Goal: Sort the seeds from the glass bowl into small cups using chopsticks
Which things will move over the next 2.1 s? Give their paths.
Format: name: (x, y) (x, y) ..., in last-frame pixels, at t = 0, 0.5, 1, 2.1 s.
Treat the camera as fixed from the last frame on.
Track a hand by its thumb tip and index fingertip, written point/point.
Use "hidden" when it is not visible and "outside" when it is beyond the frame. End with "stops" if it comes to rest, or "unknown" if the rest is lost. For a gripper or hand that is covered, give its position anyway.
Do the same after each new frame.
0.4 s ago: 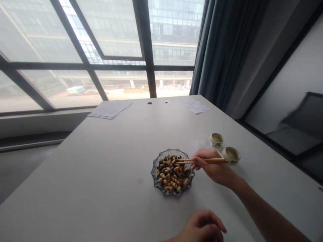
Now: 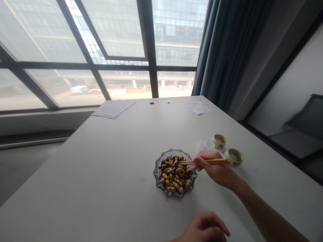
pair of wooden chopsticks: (204, 162) (228, 154) (274, 146) (237, 151)
right hand: (193, 159)/(194, 169) (214, 144)/(210, 152) (251, 135)/(254, 144) (221, 147)/(225, 156)

